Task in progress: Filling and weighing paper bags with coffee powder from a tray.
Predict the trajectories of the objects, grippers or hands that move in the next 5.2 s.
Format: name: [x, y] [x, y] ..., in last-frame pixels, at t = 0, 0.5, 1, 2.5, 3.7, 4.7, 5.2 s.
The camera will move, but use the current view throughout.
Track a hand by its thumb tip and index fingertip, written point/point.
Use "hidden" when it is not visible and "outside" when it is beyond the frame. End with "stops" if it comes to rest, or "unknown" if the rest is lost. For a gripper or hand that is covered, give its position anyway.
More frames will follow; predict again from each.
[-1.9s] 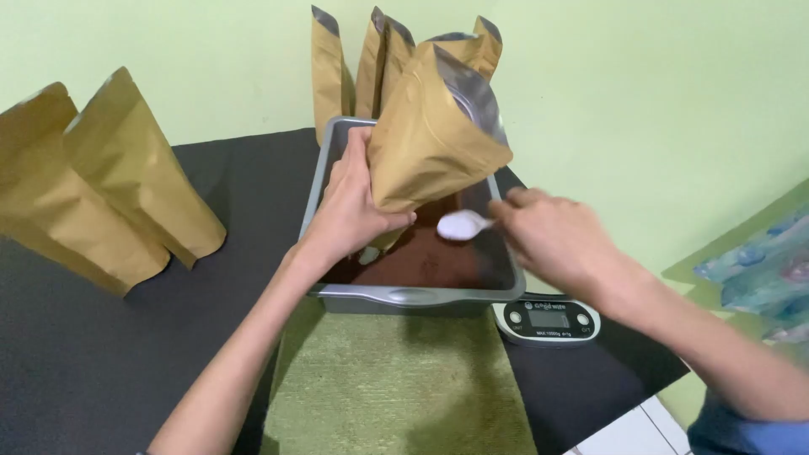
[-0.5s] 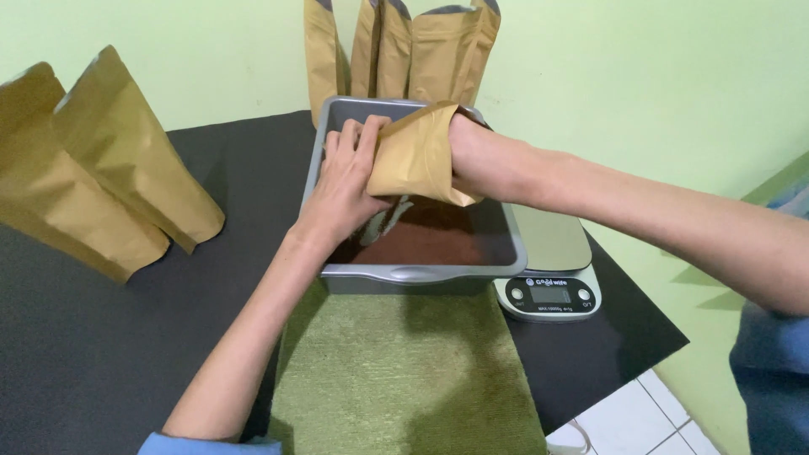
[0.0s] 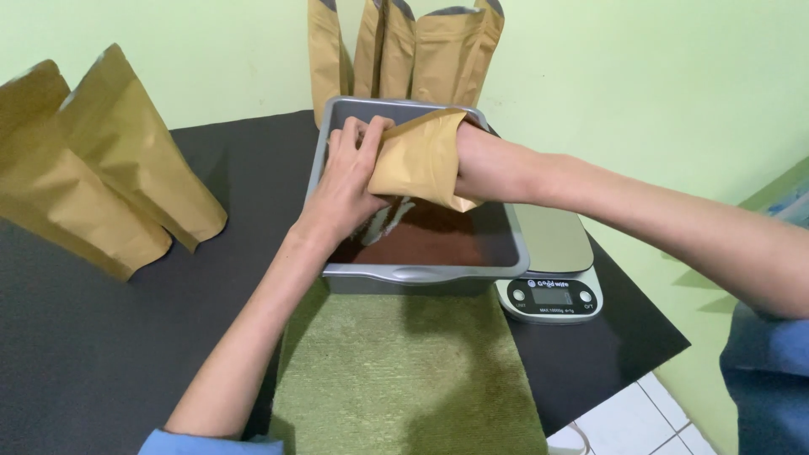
kraft paper pouch with foil lining: [417, 161] [422, 152] [415, 144] [387, 113] [418, 148] [394, 109] [463, 144]
white plastic spoon: hidden [492, 153] [504, 124] [524, 129] [490, 149] [498, 184] [484, 256]
left hand: [382, 199]/[392, 133] [393, 216]/[383, 140] [400, 215]/[374, 153] [404, 178]/[343, 105] [391, 212]/[377, 142] [413, 177]/[348, 109] [513, 201]/[400, 132]
right hand: [472, 155]/[461, 165] [505, 149]/[481, 155] [548, 120]/[528, 115] [583, 136]/[553, 128] [505, 141]/[483, 140] [563, 193]/[521, 186] [496, 214]/[481, 183]

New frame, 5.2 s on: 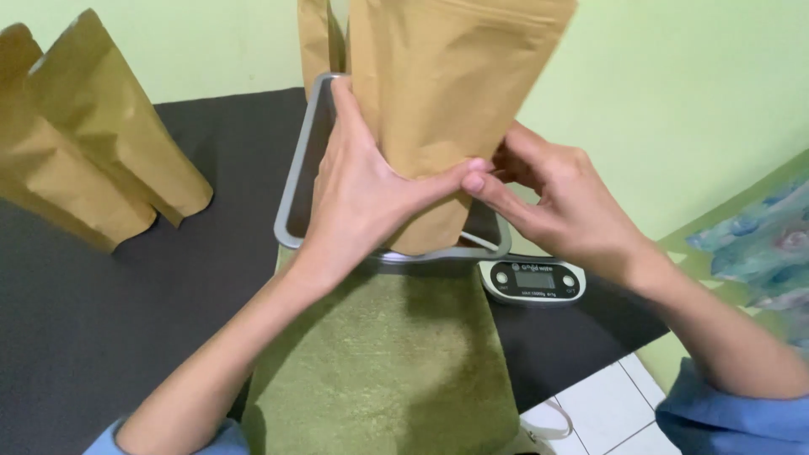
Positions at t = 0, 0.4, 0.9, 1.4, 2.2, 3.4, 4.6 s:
kraft paper pouch with foil lining: [440, 111] [462, 189] [452, 274] [623, 267] [580, 136] stops
left hand: [486, 169]/[379, 99] [471, 344]/[378, 219] [457, 370]/[397, 277] [423, 212]/[423, 177] [397, 162]/[373, 149] [386, 213]/[354, 195] [398, 186]/[382, 159]
right hand: [469, 182]/[459, 154] [506, 274]/[490, 262] [500, 319]/[483, 287] [663, 322]/[668, 325] [590, 182]/[605, 163] [637, 228]/[631, 226] [597, 191]/[603, 172]

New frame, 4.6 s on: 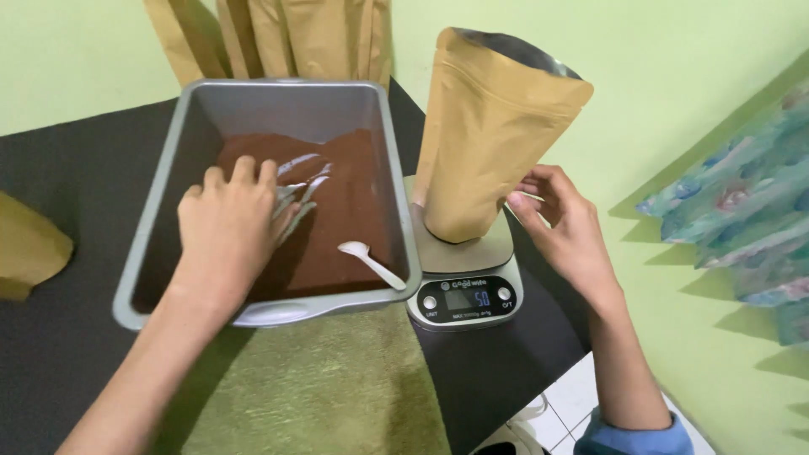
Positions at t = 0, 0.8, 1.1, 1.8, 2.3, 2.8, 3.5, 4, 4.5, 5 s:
kraft paper pouch with foil lining: [490, 133] [352, 226] [346, 348] [310, 409] [310, 434] outside outside outside outside outside
left hand: [289, 213]/[261, 184] outside/[163, 373] [216, 442]/outside outside/[213, 346] [275, 454]/[262, 414] outside/[257, 453] [206, 451]/outside outside outside outside
right hand: [514, 197]/[519, 173] [410, 367]/[411, 378] [406, 377]/[392, 372] [371, 409]/[377, 358] [360, 401]/[378, 412] outside/[306, 431] [317, 420]/[329, 425] outside/[294, 454] [375, 428]/[383, 414] [276, 277]/[272, 279]

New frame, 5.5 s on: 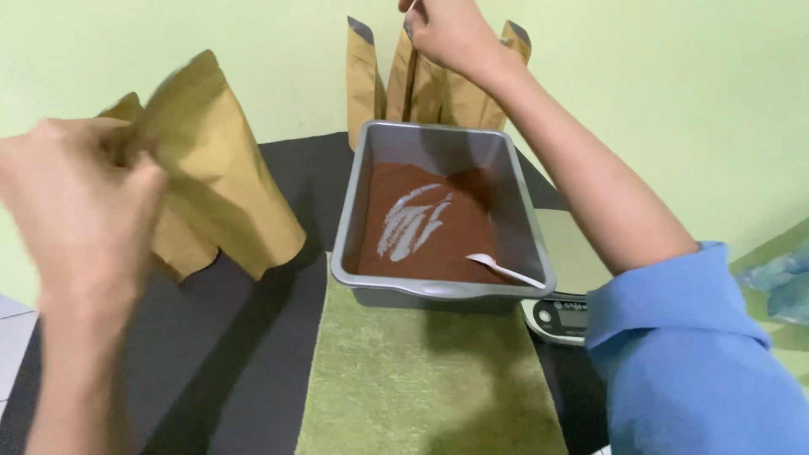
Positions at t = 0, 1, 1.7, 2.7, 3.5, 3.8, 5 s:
kraft paper pouch with foil lining: [196, 171] [140, 187] stops
white plastic spoon: [503, 269] [503, 269] [494, 256] hidden [443, 174] [478, 223] [425, 177]
kraft paper pouch with foil lining: [404, 76] [397, 74] [377, 75] [370, 80] [375, 80] [376, 88] [358, 81]
left hand: [128, 154]/[154, 164] [463, 126]/[331, 11] [421, 86]/[321, 44] [414, 109]/[310, 41] [416, 107]/[314, 41] [414, 111]/[316, 47] [413, 94]/[293, 48]

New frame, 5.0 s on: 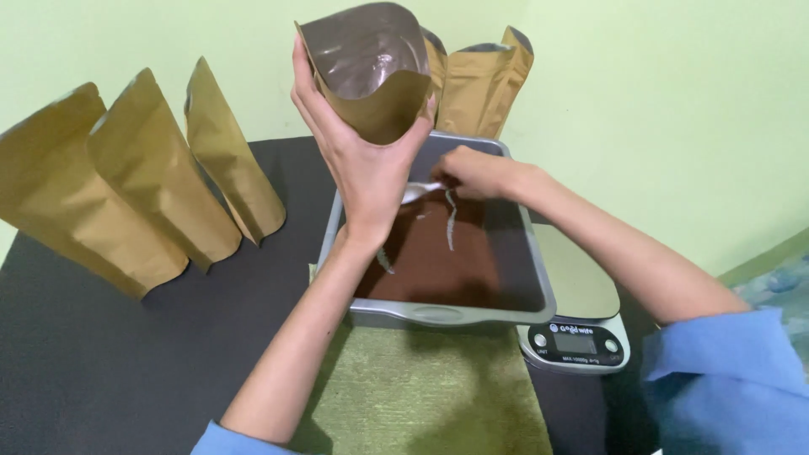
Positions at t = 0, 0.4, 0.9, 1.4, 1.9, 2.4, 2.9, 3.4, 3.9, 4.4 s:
white plastic spoon: [430, 188] [411, 230] [419, 188] [455, 272] [444, 219] [437, 228] [429, 238] [420, 249] [412, 280] [417, 189]
kraft paper pouch with foil lining: [372, 83] [374, 84] [379, 84] [380, 90] [375, 89] [380, 91] [384, 99] [382, 94] [379, 95] [369, 91]
left hand: [428, 100]/[295, 42] [430, 101]/[301, 42] [433, 103]/[309, 39] [433, 106]/[309, 48] [430, 104]/[310, 48] [432, 107]/[315, 48] [434, 104]/[326, 59] [434, 103]/[315, 52] [433, 101]/[311, 49] [423, 106]/[296, 50]
right hand: [451, 189]/[446, 195] [435, 223]/[414, 235] [446, 197]/[423, 200] [483, 251]/[462, 266] [471, 220]/[468, 218] [486, 178]/[487, 191] [501, 265]/[502, 273] [445, 242]/[431, 260] [420, 267]/[417, 270] [435, 191]/[429, 186]

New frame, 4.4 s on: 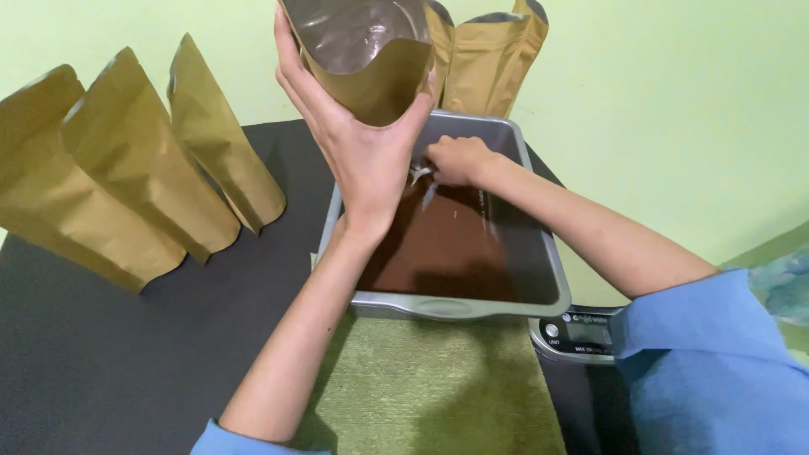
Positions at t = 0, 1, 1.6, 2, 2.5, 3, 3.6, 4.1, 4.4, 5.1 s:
white plastic spoon: [421, 172] [451, 201] [484, 242] [475, 248] [463, 255] [451, 263] [422, 198] [420, 191] [419, 187] [417, 179]
right hand: [439, 174]/[433, 169] [472, 203]/[470, 203] [498, 214]/[494, 229] [405, 180]/[401, 173] [464, 206]/[459, 197] [472, 245]/[469, 261] [466, 194]/[444, 189] [424, 204]/[410, 201] [436, 158]/[420, 143] [442, 183]/[404, 176]

